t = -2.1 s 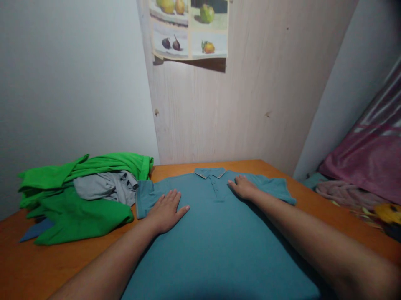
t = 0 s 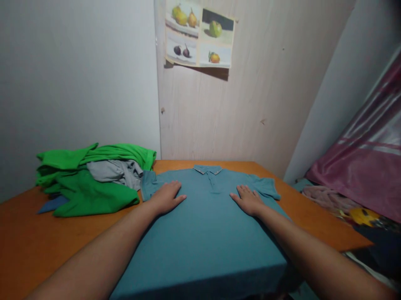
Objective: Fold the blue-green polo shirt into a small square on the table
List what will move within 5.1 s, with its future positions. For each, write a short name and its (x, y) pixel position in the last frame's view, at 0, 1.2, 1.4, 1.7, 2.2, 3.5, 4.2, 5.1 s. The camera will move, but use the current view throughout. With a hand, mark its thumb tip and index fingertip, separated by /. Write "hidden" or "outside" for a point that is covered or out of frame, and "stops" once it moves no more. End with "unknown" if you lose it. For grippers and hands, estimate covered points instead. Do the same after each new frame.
left hand: (184, 196)/(181, 186) (147, 183)/(147, 182) (151, 175)/(152, 176) (173, 174)/(174, 171) (168, 187)/(171, 186) (181, 182)/(180, 177) (181, 175)/(176, 176) (189, 179)/(183, 179)

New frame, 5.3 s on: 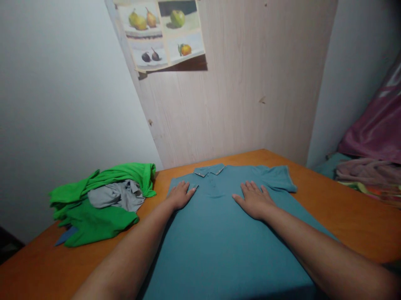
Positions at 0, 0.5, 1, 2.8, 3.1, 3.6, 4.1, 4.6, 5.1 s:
blue-green polo shirt: (219, 231) (221, 229) (221, 229) (228, 227) (227, 227) (222, 229) stops
left hand: (195, 190)/(189, 185) (193, 192)/(183, 189) (191, 209)/(184, 204) (214, 219)/(205, 200) (214, 218)/(205, 201) stops

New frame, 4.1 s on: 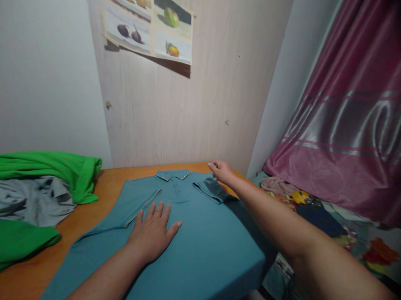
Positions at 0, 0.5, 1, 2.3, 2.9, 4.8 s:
right hand: (209, 165)/(210, 170) (212, 190)/(215, 183) (197, 187)/(201, 183) (206, 174)/(206, 171) (194, 181)/(198, 179) (197, 182)/(203, 177)

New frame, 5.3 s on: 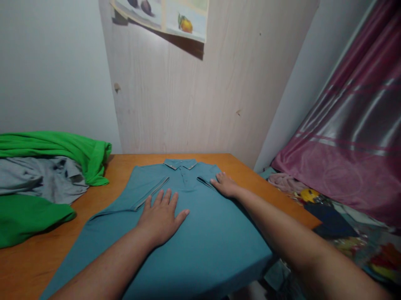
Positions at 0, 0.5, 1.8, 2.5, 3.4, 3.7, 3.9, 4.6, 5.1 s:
left hand: (188, 211)/(177, 195) (188, 210)/(176, 195) (173, 227)/(163, 207) (135, 251)/(128, 230) (122, 248)/(124, 239) (123, 249)/(124, 240) stops
right hand: (210, 177)/(216, 173) (207, 190)/(214, 180) (219, 213)/(221, 199) (224, 216)/(225, 201) unknown

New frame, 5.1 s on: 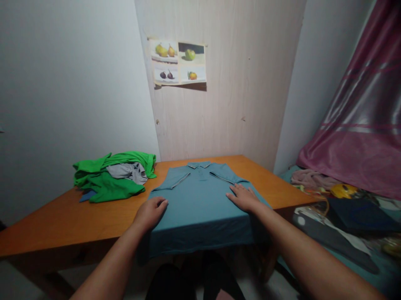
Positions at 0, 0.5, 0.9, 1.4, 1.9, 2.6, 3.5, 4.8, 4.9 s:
left hand: (168, 202)/(168, 203) (167, 201)/(166, 202) (167, 202)/(166, 202) (168, 203)/(166, 202) (170, 205)/(168, 202) (171, 207)/(168, 202) (177, 199)/(176, 195) (180, 195)/(175, 188) (180, 195)/(175, 188)

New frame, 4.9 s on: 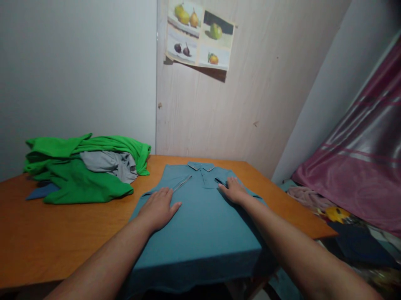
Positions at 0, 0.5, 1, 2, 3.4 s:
blue-green polo shirt: (199, 214) (199, 214) (199, 214) (209, 219) (208, 211)
left hand: (179, 204)/(172, 192) (178, 204)/(171, 192) (179, 203)/(173, 193) (121, 271)/(108, 270) (109, 229)/(114, 218)
right hand: (219, 185)/(228, 178) (210, 189)/(217, 181) (225, 218)/(226, 204) (292, 242)/(288, 242) (292, 217)/(290, 208)

